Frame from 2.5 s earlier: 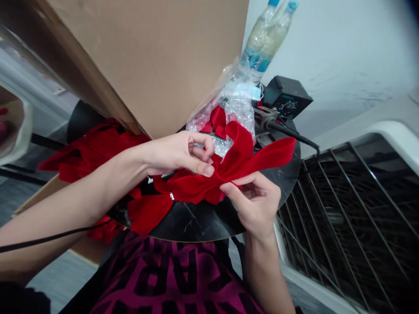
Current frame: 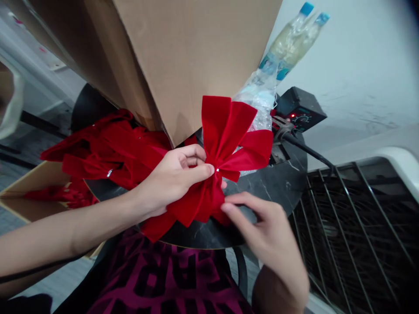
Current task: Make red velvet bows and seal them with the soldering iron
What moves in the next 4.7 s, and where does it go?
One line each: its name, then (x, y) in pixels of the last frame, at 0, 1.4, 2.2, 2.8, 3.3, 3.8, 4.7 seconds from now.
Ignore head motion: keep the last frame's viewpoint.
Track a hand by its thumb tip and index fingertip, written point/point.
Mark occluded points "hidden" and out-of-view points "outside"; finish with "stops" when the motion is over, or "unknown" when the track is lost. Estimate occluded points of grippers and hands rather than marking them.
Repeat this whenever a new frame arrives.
red velvet bow: (217, 170) (208, 185) (205, 187) (207, 181) (209, 185) (205, 169) (209, 143)
left hand: (223, 174)/(209, 164) (209, 190)/(205, 163) (213, 196)/(216, 165) (206, 185)/(209, 179) (208, 191)/(214, 181) (206, 171)/(205, 159) (211, 144)/(198, 132)
right hand: (224, 198)/(223, 197) (221, 196)/(211, 189) (211, 194)/(204, 183) (219, 195)/(218, 181) (217, 193)/(216, 188) (223, 188)/(225, 181) (224, 222)/(225, 213)

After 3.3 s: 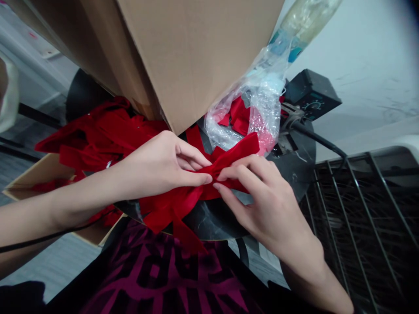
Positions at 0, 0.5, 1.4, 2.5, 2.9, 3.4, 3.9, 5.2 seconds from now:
red velvet bow: (213, 176) (209, 159) (213, 129) (227, 150) (219, 150) (216, 154) stops
black soldering iron: (313, 136) (313, 136) (313, 136) (319, 132) (345, 148) (276, 163) (270, 161) (266, 165)
left hand: (212, 183)/(218, 173) (210, 162)/(208, 149) (216, 130)/(201, 117) (226, 149)/(231, 146) (219, 152)/(225, 147) (216, 153)/(222, 150) stops
right hand: (222, 185)/(221, 180) (228, 180)/(231, 172) (228, 215)/(230, 205) (306, 125)/(309, 124) (353, 147)/(353, 145) (264, 165)/(266, 162) (251, 168)/(258, 162) (251, 170)/(255, 169)

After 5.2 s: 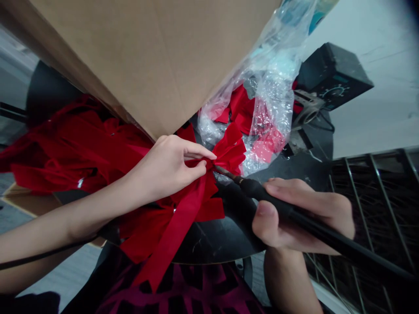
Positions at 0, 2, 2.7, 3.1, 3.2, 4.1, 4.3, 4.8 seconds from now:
red velvet bow: (209, 166) (211, 162) (221, 201) (186, 255) (177, 260) outside outside outside
red velvet bow: (172, 210) (172, 210) (172, 210) (172, 210) (172, 210) (172, 210) (170, 218) (190, 201)
black soldering iron: (282, 208) (400, 180) (342, 126) (335, 131) stops
left hand: (207, 164)/(218, 159) (209, 162)/(218, 158) (222, 203)/(224, 183) (189, 254)/(195, 216) (181, 259)/(187, 220) outside outside unknown
right hand: (256, 192)/(262, 192) (408, 172)/(410, 183) (313, 121)/(319, 113) (319, 147)/(313, 152) (315, 186)/(319, 175) (205, 255)/(205, 245) (180, 223)/(175, 209) (207, 223)/(190, 212)

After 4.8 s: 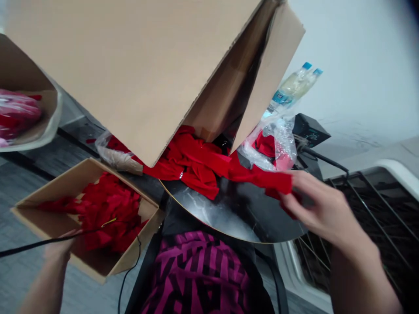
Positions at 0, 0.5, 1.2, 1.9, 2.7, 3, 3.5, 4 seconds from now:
red velvet bow: (268, 181) (270, 178) (273, 174) (279, 164) (256, 180) (268, 179) (287, 169) (289, 170)
short red velvet strip: (266, 175) (266, 175) (291, 160) (286, 149) (307, 159) (334, 166) (308, 177) (302, 177)

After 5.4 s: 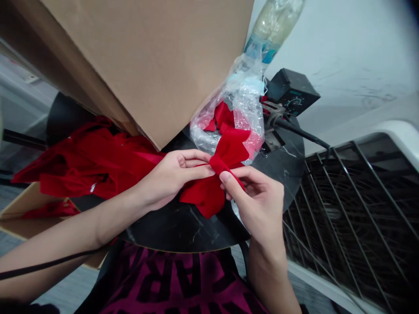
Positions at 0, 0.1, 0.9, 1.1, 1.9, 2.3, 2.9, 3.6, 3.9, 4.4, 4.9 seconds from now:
left hand: (218, 174)/(219, 162) (218, 174)/(218, 164) (219, 179)/(210, 168) (217, 168)/(205, 167) (216, 168)/(211, 162) (218, 169)/(208, 168) (217, 172)/(207, 170) (214, 170)/(201, 173) (216, 170)/(201, 172) (218, 168)/(200, 172) (215, 177)/(202, 163)

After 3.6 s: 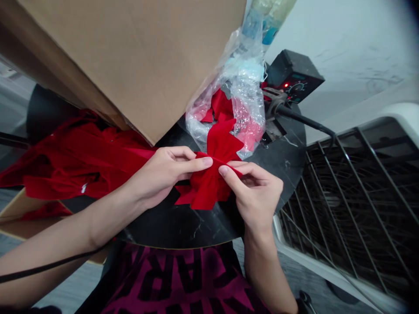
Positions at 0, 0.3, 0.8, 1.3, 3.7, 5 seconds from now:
red velvet bow: (215, 165) (215, 164) (216, 164) (216, 167) (204, 166) (204, 172)
short red velvet strip: (217, 162) (216, 162) (218, 162) (218, 166) hidden (215, 181)
left hand: (213, 164)/(199, 168) (215, 164)/(199, 167) (218, 161)/(198, 167) (215, 172)/(199, 157) unknown
right hand: (220, 167)/(226, 173) (219, 167)/(225, 172) (221, 167)/(226, 173) (221, 172)/(225, 178) (224, 218)/(230, 220) unknown

